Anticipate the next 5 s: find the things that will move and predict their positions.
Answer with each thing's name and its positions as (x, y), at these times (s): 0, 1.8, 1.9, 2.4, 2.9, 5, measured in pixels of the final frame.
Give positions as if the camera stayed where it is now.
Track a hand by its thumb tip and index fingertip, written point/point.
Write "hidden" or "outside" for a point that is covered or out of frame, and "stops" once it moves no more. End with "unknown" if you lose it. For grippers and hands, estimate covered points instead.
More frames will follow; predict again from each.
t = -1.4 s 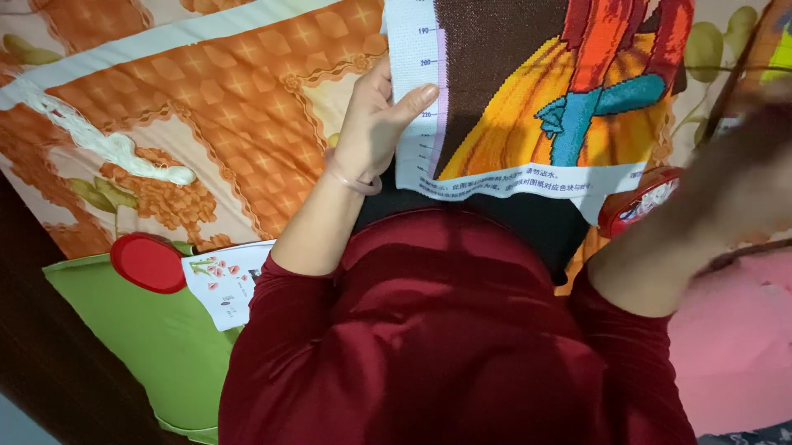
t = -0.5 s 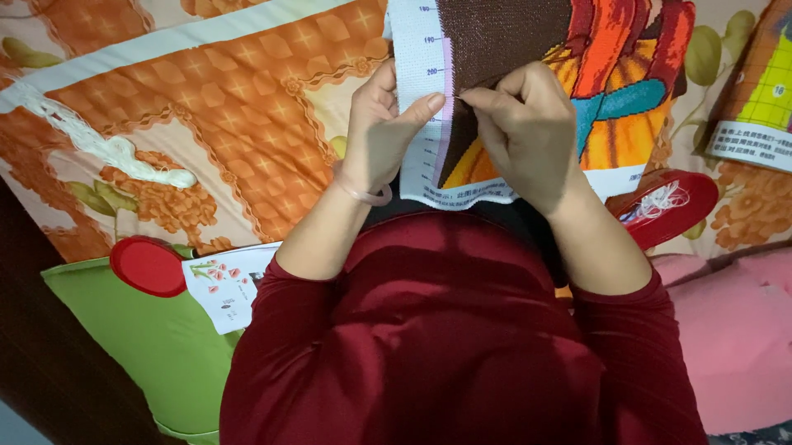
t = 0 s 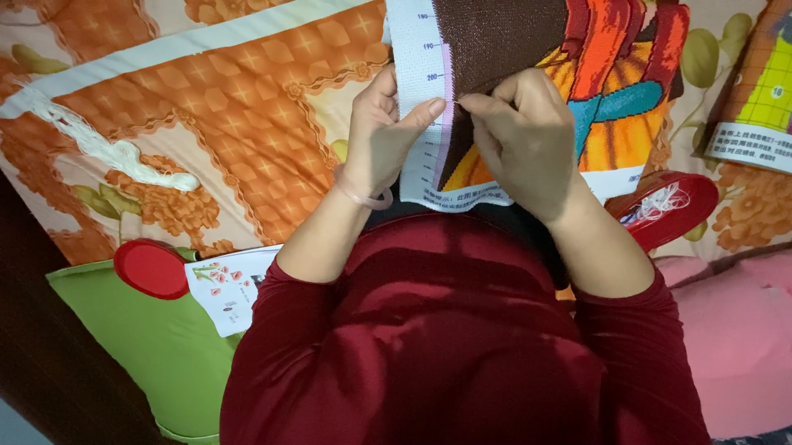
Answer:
right hand: (484, 102)/(469, 99) (735, 61)/(727, 34) (639, 82)/(620, 73) (480, 98)/(463, 97) (478, 98)/(469, 96) unknown

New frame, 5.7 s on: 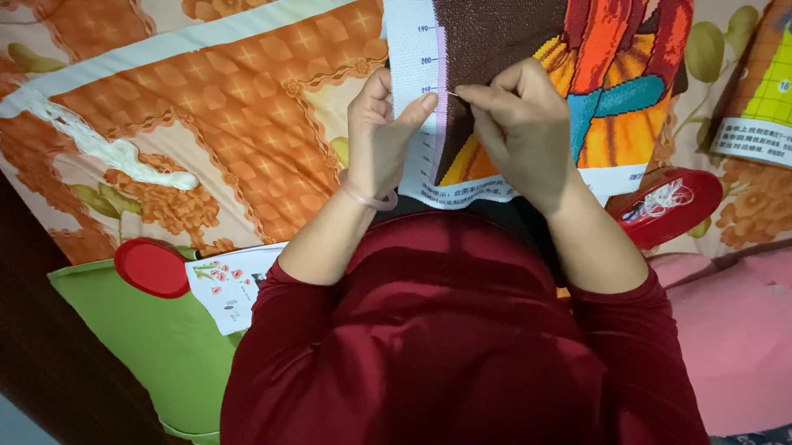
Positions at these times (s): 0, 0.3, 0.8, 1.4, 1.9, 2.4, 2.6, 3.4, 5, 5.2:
sewing needle with brown thread: (452, 94) (452, 97) (458, 101) (464, 105) (447, 109) (462, 122) (466, 126) (458, 105) hidden (465, 122)
left hand: (432, 99)/(417, 85) (434, 101)/(417, 90) (444, 103)/(431, 72) (447, 104)/(439, 69) (449, 112)/(443, 78) (441, 99)/(432, 64) (443, 101)/(432, 66) (447, 107)/(435, 72) (442, 97)/(435, 62) (444, 101)/(434, 65)
right hand: (477, 96)/(459, 88) (482, 100)/(460, 90) (475, 100)/(468, 95) (487, 95)/(476, 97) (462, 106)/(450, 106) (630, 92)/(624, 93) (486, 117)/(478, 118) (486, 113)/(468, 102) (664, 120)/(641, 107) (487, 111)/(474, 109)

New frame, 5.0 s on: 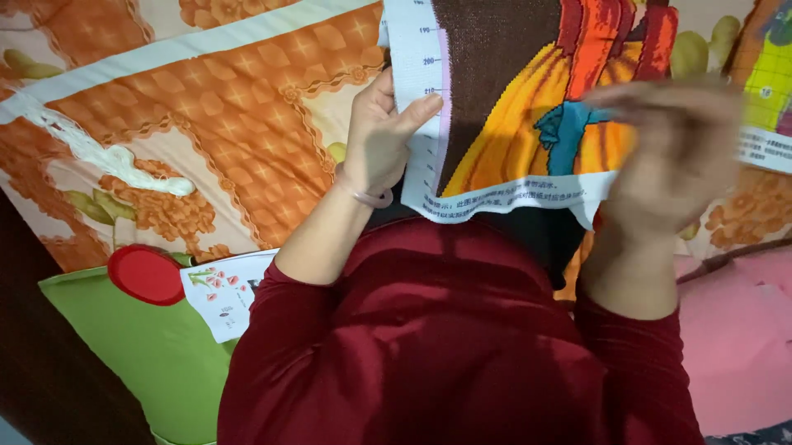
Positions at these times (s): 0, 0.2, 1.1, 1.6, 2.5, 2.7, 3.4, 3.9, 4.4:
sewing needle with brown thread: hidden (461, 124) (460, 112) (463, 112) (470, 134) (472, 139) (456, 108) stops
right hand: (653, 120)/(632, 107) (483, 113)/(469, 111) (477, 105)/(470, 104) (480, 105)/(472, 106) unknown

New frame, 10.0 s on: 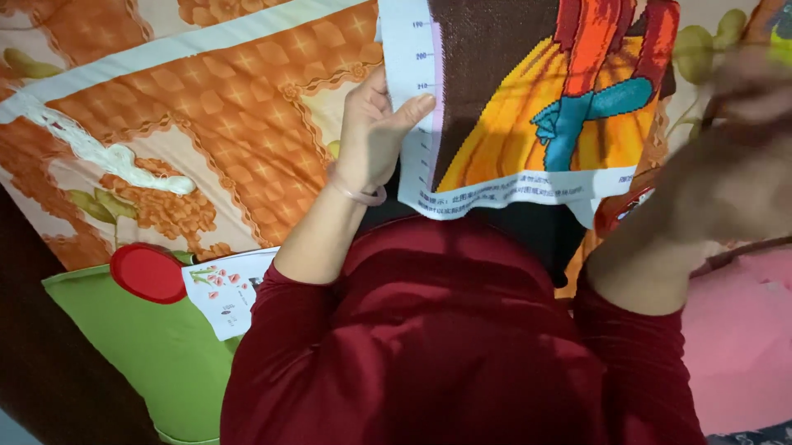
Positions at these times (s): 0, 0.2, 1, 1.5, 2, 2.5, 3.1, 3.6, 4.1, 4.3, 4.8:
left hand: (432, 100)/(423, 61) (430, 102)/(421, 64) (433, 107)/(424, 74) (435, 108)/(424, 74) (436, 108)/(427, 75) (443, 106)/(435, 74) (448, 109)/(441, 76) (440, 109)/(433, 79) (430, 113)/(423, 81) (425, 104)/(420, 77) (427, 103)/(416, 73)
right hand: (756, 146)/(745, 98) (521, 115)/(509, 112) (476, 112)/(455, 105) (477, 112)/(456, 108) (480, 114)/(459, 109) (480, 104)/(469, 104) (480, 107)/(472, 108) (471, 139)/(472, 126) unknown

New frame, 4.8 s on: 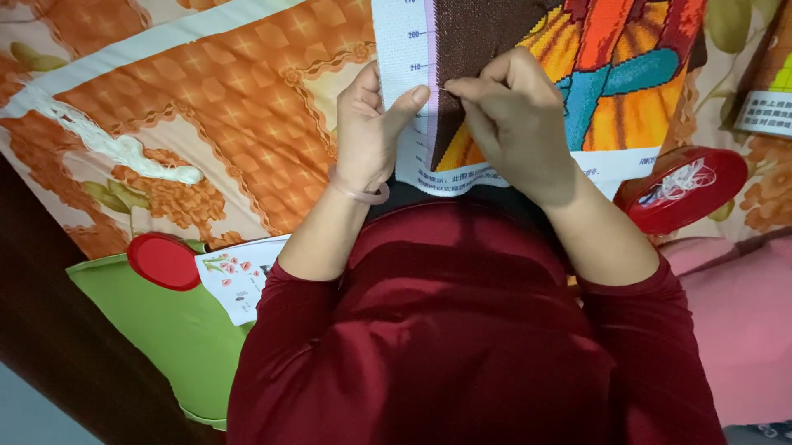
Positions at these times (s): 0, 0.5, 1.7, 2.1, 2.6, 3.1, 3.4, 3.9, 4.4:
sewing needle with brown thread: (442, 88) (444, 88) (457, 91) (451, 96) (453, 105) (455, 114) (456, 119) (449, 90) (453, 93)
left hand: (426, 90)/(413, 57) (429, 93)/(417, 61) (441, 92)/(432, 57) (446, 99)/(438, 65) (442, 94)/(433, 65) (435, 88)/(429, 51) stops
right hand: (466, 87)/(449, 85) (469, 88)/(452, 83) (478, 82)/(465, 85) (462, 91)/(456, 85) (449, 94)/(449, 87) unknown

